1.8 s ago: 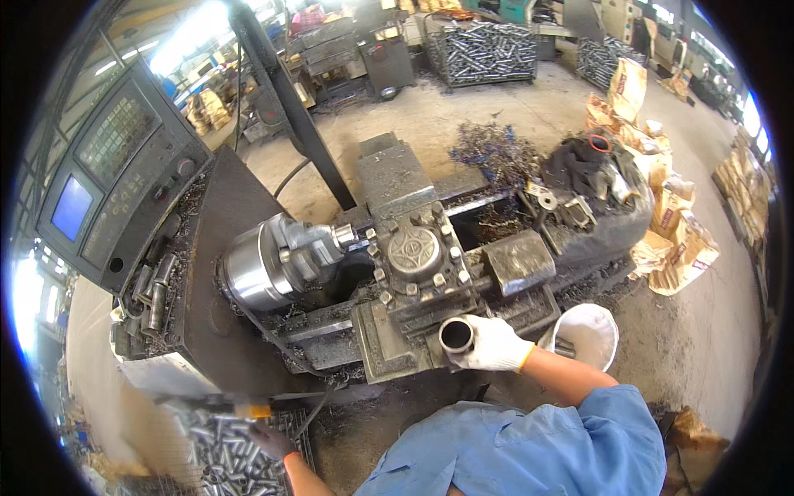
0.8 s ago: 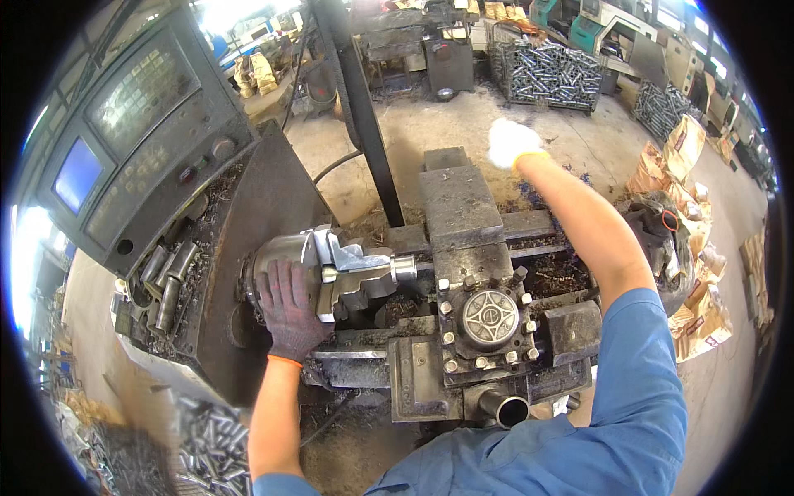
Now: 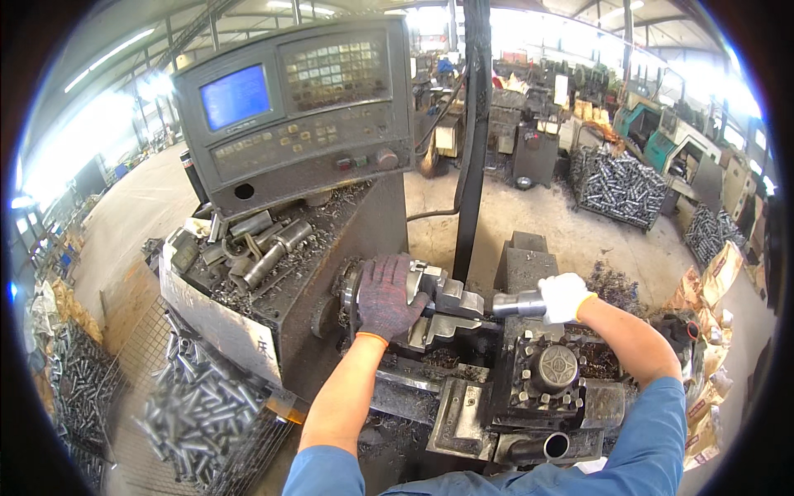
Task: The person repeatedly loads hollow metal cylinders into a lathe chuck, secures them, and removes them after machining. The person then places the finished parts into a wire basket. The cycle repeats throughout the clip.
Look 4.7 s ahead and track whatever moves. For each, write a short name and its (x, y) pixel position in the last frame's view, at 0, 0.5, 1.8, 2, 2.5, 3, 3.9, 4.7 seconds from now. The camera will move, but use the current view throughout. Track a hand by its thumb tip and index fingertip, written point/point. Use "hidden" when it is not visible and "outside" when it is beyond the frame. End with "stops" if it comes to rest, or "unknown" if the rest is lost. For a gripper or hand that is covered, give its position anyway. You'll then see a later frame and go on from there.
hollow steel cylinder: (541, 448) (541, 448) (420, 446) (400, 423) (494, 300) (487, 314) (486, 319) hidden
hollow steel cylinder: (519, 304) (450, 430) hidden hidden hidden hidden hidden hidden
curved metal half sleeve: (530, 304) hidden (463, 429) (462, 418) (507, 298) hidden hidden hidden
curved metal half sleeve: hidden hidden (403, 452) (387, 428) hidden hidden hidden hidden
left hand: (422, 296)/(401, 256) (460, 413)/(464, 406) (416, 417)/(433, 426) (393, 395)/(415, 406) (372, 381)/(387, 368) (264, 425)/(280, 433) (331, 305)/(313, 273) outside
right hand: (549, 316)/(551, 292) (454, 442)/(448, 439) (453, 449)/(471, 426) (452, 428)/(464, 416) (528, 312)/(522, 281) (493, 336)/(490, 312) (533, 415)/(537, 392) (381, 490)/(368, 480)

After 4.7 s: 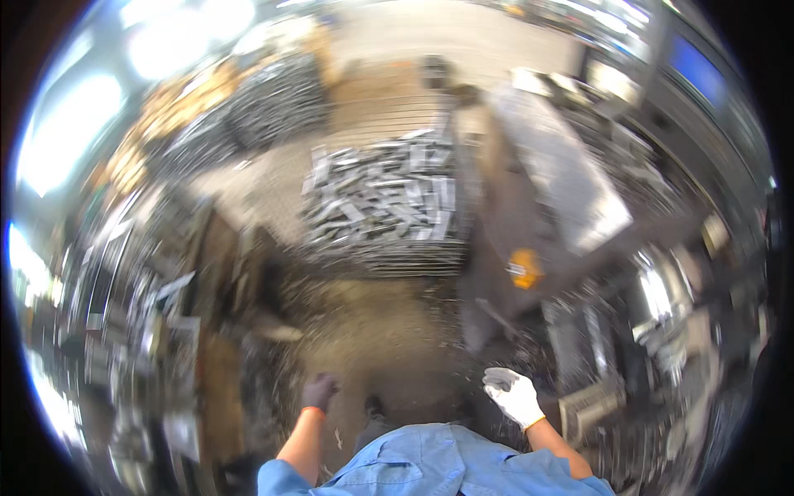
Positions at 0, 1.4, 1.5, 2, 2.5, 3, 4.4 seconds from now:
hollow steel cylinder: hidden hidden hidden hidden hidden (387, 164) (176, 446)
hollow steel cylinder: hidden hidden hidden hidden hidden (402, 147) (167, 396)
left hand: (328, 372)/(332, 376) (277, 382)/(283, 385) (281, 338)/(286, 342) (259, 194)/(248, 186) (249, 202)/(238, 191) (266, 193)/(254, 186) (195, 438)/(185, 444)
right hand: (487, 389)/(488, 373) (338, 289)/(340, 287) (347, 262)/(350, 260) (406, 171)/(410, 164) (420, 152)/(429, 154) (395, 151)/(399, 155) (170, 398)/(171, 390)

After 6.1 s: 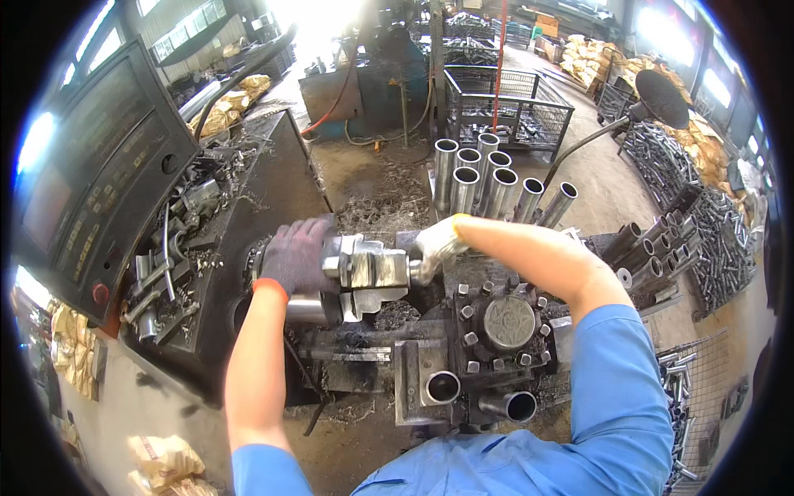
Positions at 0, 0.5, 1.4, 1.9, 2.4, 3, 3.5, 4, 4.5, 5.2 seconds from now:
hollow steel cylinder: (442, 388) (442, 388) (442, 388) (442, 388) (402, 381) (354, 413) (353, 415) (395, 390) (430, 257) (420, 263)
hollow steel cylinder: (414, 267) (413, 270) (409, 418) (593, 397) (586, 341) stops
curved metal half sleeve: hidden hidden (420, 410) (418, 406) (418, 406) (417, 388) (417, 388) (405, 397) hidden hidden
curved metal half sleeve: hidden hidden (405, 424) (392, 400) (380, 387) (345, 414) (344, 418) hidden hidden hidden
left hand: (336, 279)/(324, 220) (325, 272)/(306, 219) (389, 403)/(393, 393) (413, 409)/(393, 378) (379, 361)/(370, 336) (315, 378)/(356, 379) (319, 383)/(353, 386) (344, 386)/(382, 363) (333, 375)/(339, 367) (245, 431)/(261, 438)
right hand: (428, 266)/(426, 259) (427, 291)/(434, 277) (428, 450)/(441, 425) (551, 409)/(559, 376) (560, 397)/(565, 385) (418, 411)/(420, 400) (417, 413)/(425, 394) (392, 439)/(410, 398) (466, 262)/(454, 236) (434, 286)/(431, 261)

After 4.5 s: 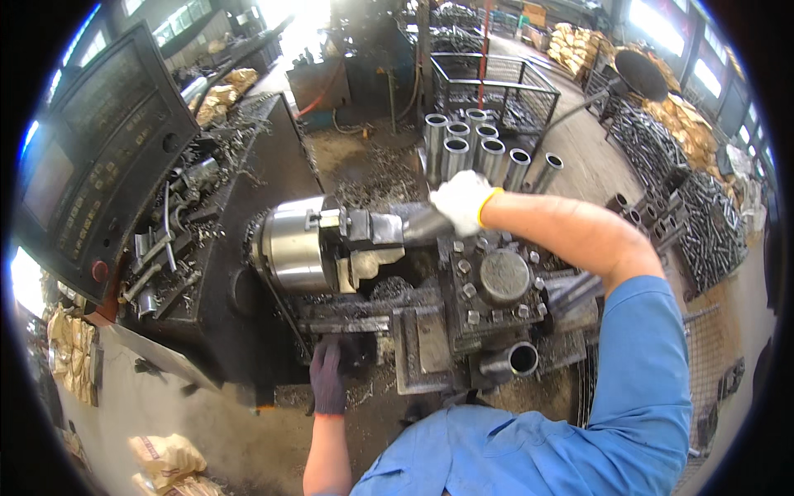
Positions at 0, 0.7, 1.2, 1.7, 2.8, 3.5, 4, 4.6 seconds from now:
hollow steel cylinder: (573, 295) (573, 295) (573, 295) (573, 295) outside hidden hidden hidden
left hand: (333, 347)/(338, 339) (246, 416)/(262, 422) (215, 400)/(198, 396) (147, 242)/(120, 221) outside outside unknown
right hand: (459, 229)/(446, 205) (429, 255)/(424, 232) (494, 268)/(478, 222) (608, 356)/(610, 337) outside unknown

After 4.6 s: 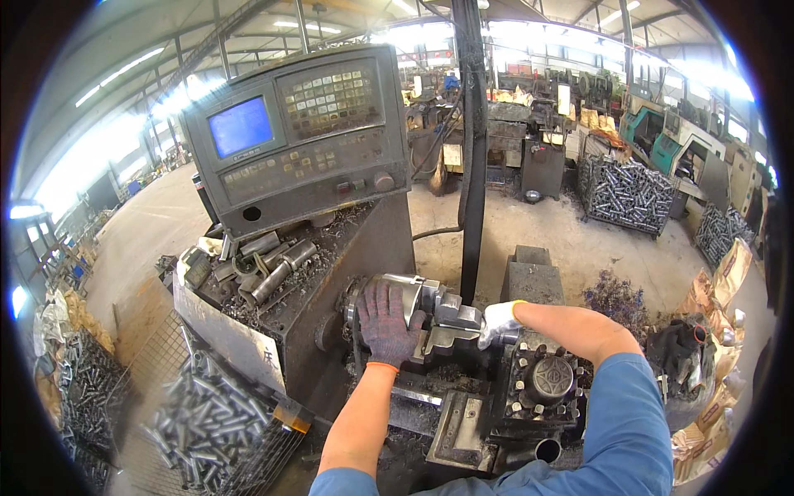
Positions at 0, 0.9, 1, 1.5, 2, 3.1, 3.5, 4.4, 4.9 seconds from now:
hollow steel cylinder: (481, 327) (453, 424) (447, 435) outside hidden hidden hidden hidden hidden
hollow steel cylinder: (533, 454) (533, 454) (533, 454) (533, 454) (534, 453) (474, 324) (491, 331) stops
curved metal half sleeve: hidden (462, 428) (462, 430) (464, 439) (464, 439) (495, 328) hidden hidden hidden
curved metal half sleeve: hidden hidden (435, 444) (412, 448) (435, 472) hidden hidden hidden hidden
left hand: (419, 314)/(394, 285) (447, 415)/(453, 393) (451, 420)/(455, 413) (408, 418)/(426, 430) (439, 446)/(455, 453) (394, 393)/(410, 388) (310, 439)/(327, 441) (285, 414)/(263, 400) (355, 217)/(342, 178)
right hand: (488, 348)/(495, 342) (443, 450)/(449, 434) (446, 457)/(443, 453) outside (518, 463)/(534, 446) (506, 354)/(505, 309) (500, 351)/(500, 327) (509, 398)/(510, 371) (479, 460)/(477, 441)

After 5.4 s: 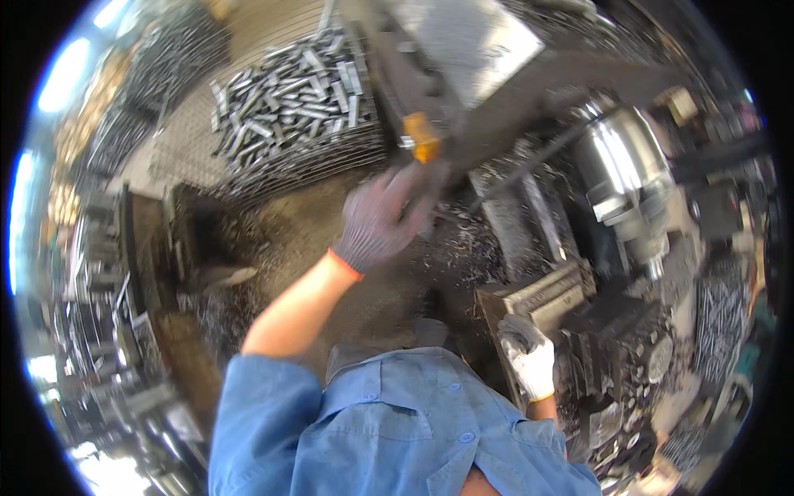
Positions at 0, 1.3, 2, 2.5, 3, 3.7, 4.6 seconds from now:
hollow steel cylinder: hidden (143, 435) (143, 435) (143, 435) (143, 435) (145, 438) (117, 458)
left hand: (421, 211)/(414, 182) outside (217, 483)/(219, 491) (191, 489)/outside (152, 472)/(156, 476) (156, 469)/(157, 478) (149, 462)/(146, 453)
right hand: (504, 337)/(505, 321) (165, 294)/(163, 289) (113, 380)/(113, 384) (131, 357)/(132, 355) (147, 420)/(147, 415) (157, 426)/(160, 422) (137, 446)/(137, 440)

